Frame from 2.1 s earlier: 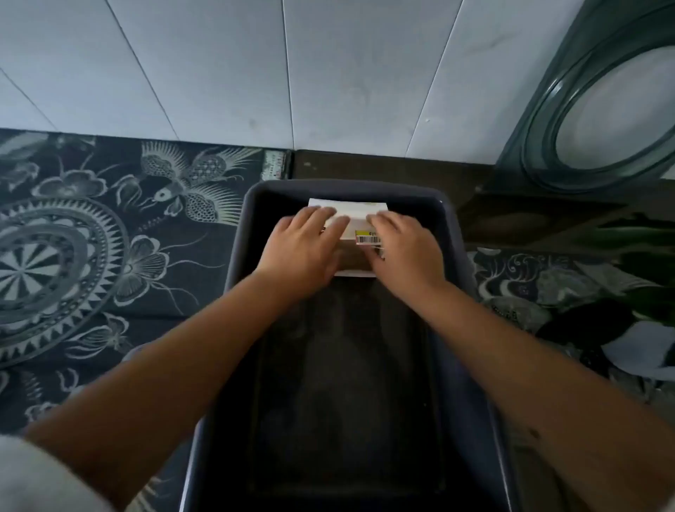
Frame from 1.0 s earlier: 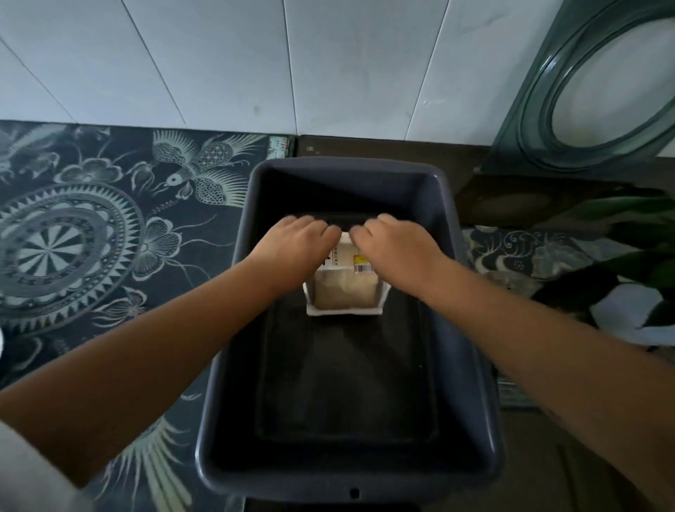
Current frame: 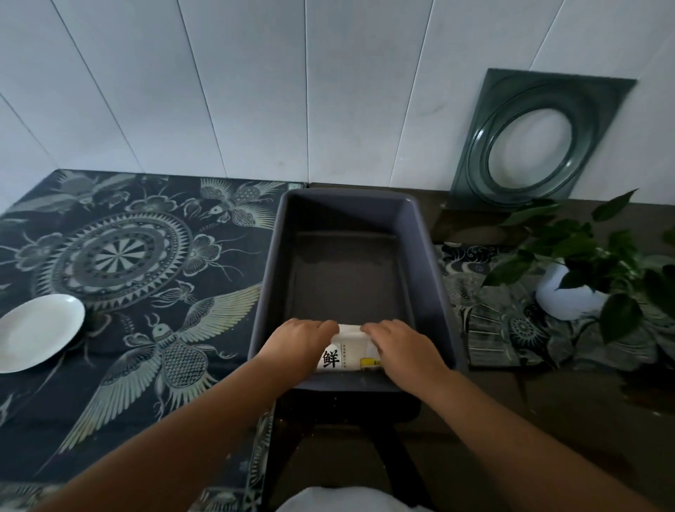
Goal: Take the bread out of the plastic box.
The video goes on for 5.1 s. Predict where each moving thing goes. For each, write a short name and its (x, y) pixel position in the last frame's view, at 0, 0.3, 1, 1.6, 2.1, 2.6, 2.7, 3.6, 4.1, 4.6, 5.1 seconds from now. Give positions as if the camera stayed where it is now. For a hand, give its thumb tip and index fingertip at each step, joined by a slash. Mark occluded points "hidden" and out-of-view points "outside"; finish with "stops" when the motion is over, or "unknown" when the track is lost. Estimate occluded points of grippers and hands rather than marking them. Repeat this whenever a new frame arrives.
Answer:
white paper bread bag: (349, 349) (348, 349) (348, 348) (356, 345) (353, 347) (352, 352) (350, 351) (349, 325) (353, 320) (355, 321) (360, 337)
left hand: (319, 354)/(328, 335) (318, 343)/(333, 330) (313, 352)/(323, 346) (333, 373)/(333, 364) (336, 327)/(328, 326) (334, 347)/(340, 347) (334, 336)/(337, 341) (346, 368)/(348, 369) (323, 354)/(343, 323) (326, 346)/(338, 313) (328, 323)/(338, 310)
right hand: (375, 350)/(364, 328) (368, 348)/(367, 327) (373, 344)/(379, 346) (376, 369)/(382, 370) (370, 325)/(378, 335) (370, 349)/(368, 345) (370, 342)/(375, 352) (370, 282)/(364, 290) (369, 349)/(381, 330) (389, 347)/(391, 324) (348, 315)/(353, 316)

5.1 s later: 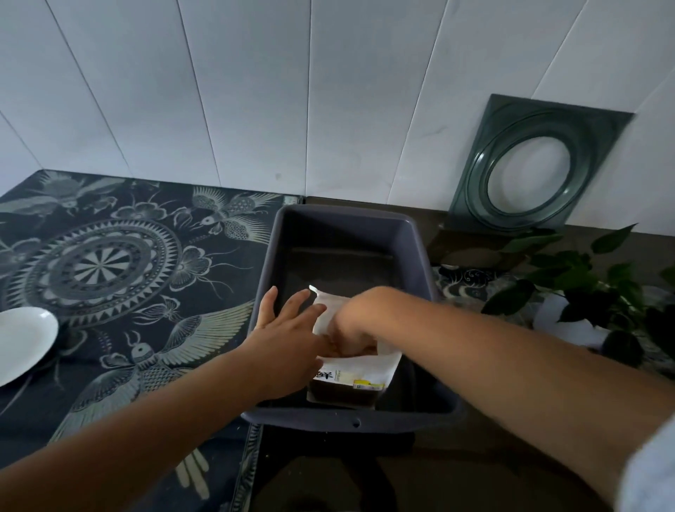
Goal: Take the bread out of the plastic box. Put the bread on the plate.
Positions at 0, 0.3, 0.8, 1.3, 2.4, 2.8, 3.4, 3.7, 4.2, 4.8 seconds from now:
white paper bread bag: (353, 361) (355, 344) (366, 352) (364, 367) (345, 356) (338, 352) stops
stack of brown bread slices: hidden hidden hidden (349, 341) (395, 392) (429, 443) outside hidden hidden hidden
left hand: (325, 359)/(336, 343) (319, 368)/(330, 357) (341, 350)/(341, 320) (346, 358)/(332, 296) (364, 371)/(361, 351) (373, 425)/(360, 405) outside unknown
right hand: (346, 348)/(350, 348) (330, 359)/(330, 346) (331, 348)/(328, 347) (356, 342)/(351, 331) (408, 361)/(399, 345) (431, 403)/(411, 384) outside outside unknown

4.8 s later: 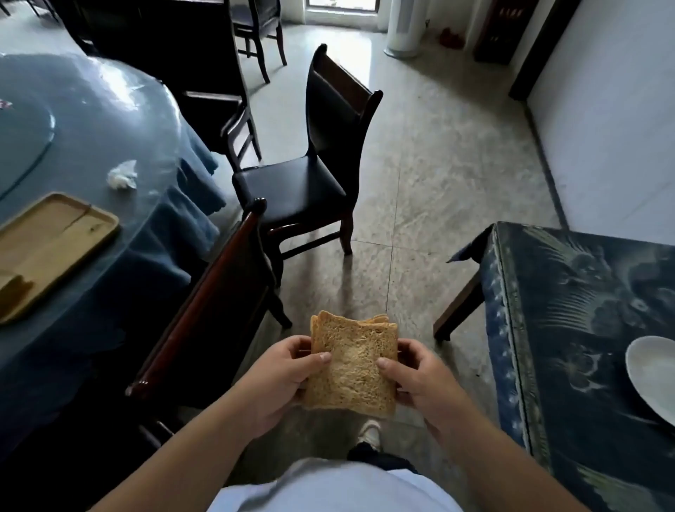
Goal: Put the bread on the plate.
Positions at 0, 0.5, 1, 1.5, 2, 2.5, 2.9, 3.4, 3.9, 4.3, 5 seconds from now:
stack of brown bread slices: (352, 363) (368, 240) (447, 239) (539, 333) (598, 345) outside outside outside outside outside outside
left hand: (332, 358)/(329, 348) (355, 229)/(352, 229) (443, 220)/(445, 228) (540, 313)/(546, 319) (595, 324)/(602, 327) outside outside outside outside outside (659, 363)/outside
right hand: (374, 362)/(378, 347) (378, 242)/(389, 236) (458, 241)/(467, 247) (552, 343)/(570, 359) (611, 357)/(633, 373) outside outside outside outside outside (667, 384)/outside

